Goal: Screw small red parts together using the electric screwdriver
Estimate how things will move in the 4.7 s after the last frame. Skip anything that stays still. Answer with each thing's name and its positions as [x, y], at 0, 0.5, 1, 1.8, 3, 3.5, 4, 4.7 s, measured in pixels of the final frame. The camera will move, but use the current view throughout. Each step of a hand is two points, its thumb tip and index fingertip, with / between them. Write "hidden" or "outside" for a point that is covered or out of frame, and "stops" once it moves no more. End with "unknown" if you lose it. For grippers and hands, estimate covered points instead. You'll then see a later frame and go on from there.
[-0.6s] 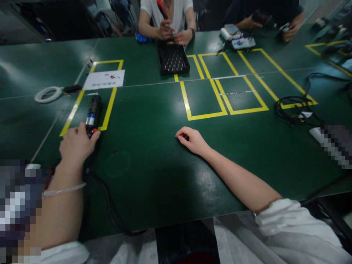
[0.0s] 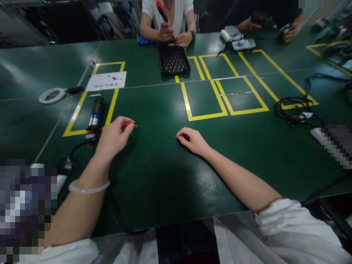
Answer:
black electric screwdriver with blue label: [95, 119] [95, 119] [95, 119] [95, 119] [95, 119] hidden hidden [169, 121]
small red part with metal tip: [131, 123] [174, 140] [175, 138] [175, 138] [174, 137] [174, 138] [174, 138] [177, 136]
left hand: [134, 125]/[133, 123] [172, 135]/[175, 127] [174, 137]/[175, 139] [176, 142]/[174, 138] [150, 134]/[150, 127] unknown
right hand: [179, 138]/[177, 139] [174, 143]/[174, 141] [175, 142]/[175, 139] [176, 141]/[176, 139] [177, 141]/[177, 137] [176, 141]/[176, 138] [176, 142]/[176, 138] [179, 139]/[180, 136]

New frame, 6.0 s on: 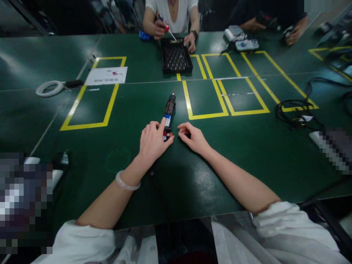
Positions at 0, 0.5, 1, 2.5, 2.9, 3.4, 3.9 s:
black electric screwdriver with blue label: [168, 117] [117, 114] [84, 114] stops
small red part with metal tip: [169, 135] [118, 129] [88, 128] [175, 138] stops
left hand: [172, 137]/[165, 119] [125, 129]/[111, 118] [97, 128]/[80, 123] [173, 134]/[174, 138] [176, 140]/[174, 138] stops
right hand: [180, 135]/[177, 130] [180, 134]/[177, 131] [180, 134]/[177, 134] [176, 141]/[176, 137] [176, 141]/[176, 137] [176, 139]/[177, 138] [177, 141]/[176, 137]

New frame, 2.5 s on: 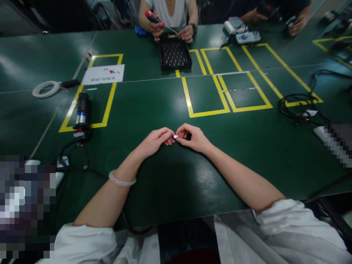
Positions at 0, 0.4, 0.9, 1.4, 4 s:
black electric screwdriver with blue label: [82, 116] [82, 116] [82, 116] [82, 116] [96, 115]
left hand: [173, 133]/[175, 137] [177, 139]/[175, 137] [176, 142]/[174, 137] [176, 141]/[173, 136] [113, 134]/[101, 125]

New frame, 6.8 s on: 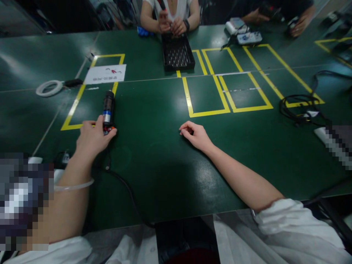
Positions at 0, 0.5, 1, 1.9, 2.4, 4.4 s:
black electric screwdriver with blue label: [108, 113] [87, 113] [86, 114] [86, 114] [86, 114] [94, 114]
small red part with metal tip: [111, 128] [93, 127] [121, 130] [176, 134] stops
left hand: [117, 130]/[104, 119] [98, 128]/[84, 123] unknown
right hand: [182, 131]/[180, 131] [182, 132]/[179, 132] [181, 132]/[180, 133] [177, 138]/[177, 134] stops

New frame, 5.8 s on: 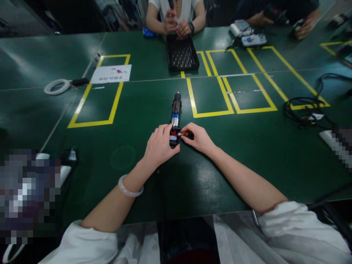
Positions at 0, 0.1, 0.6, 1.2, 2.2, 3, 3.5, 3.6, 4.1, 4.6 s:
black electric screwdriver with blue label: [175, 120] [175, 119] [175, 119] [160, 116] [99, 109] stops
small red part with metal tip: [180, 134] [180, 134] [179, 134] [160, 133] [107, 116] [179, 134] [184, 135] [186, 135] stops
left hand: [177, 144]/[174, 127] [177, 144]/[173, 126] [180, 143]/[173, 124] [163, 133]/[153, 119] [117, 119]/[113, 115] [177, 129]/[180, 126] [184, 136]/[184, 139] [186, 138]/[186, 140] [188, 140]/[187, 139] [188, 140]/[187, 137]
right hand: [183, 137]/[182, 135] [183, 138]/[182, 135] [185, 135]/[180, 136] [186, 133]/[182, 132] [184, 134]/[182, 135] [181, 137]/[181, 134] [184, 137]/[184, 134] [186, 139]/[186, 135] [189, 139]/[189, 138] [191, 140]/[189, 137]

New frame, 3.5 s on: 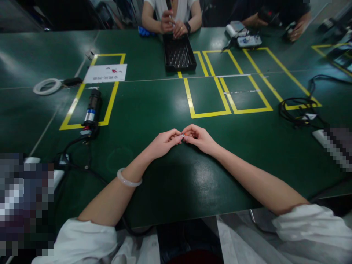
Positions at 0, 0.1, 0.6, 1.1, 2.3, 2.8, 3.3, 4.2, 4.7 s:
black electric screwdriver with blue label: [91, 112] [91, 112] [91, 112] [91, 112] [91, 112] hidden hidden [183, 122] [184, 122]
left hand: [183, 137]/[183, 140] [185, 139]/[184, 142] [187, 142]/[186, 140] [187, 141]/[185, 138] [169, 130]/[168, 125] unknown
right hand: [183, 139]/[183, 135] [185, 140]/[184, 136] [187, 140]/[187, 139] [189, 141]/[188, 138] [188, 141]/[188, 136] [189, 141]/[189, 137] [189, 142]/[188, 137] [190, 141]/[191, 139] [190, 142]/[188, 141]

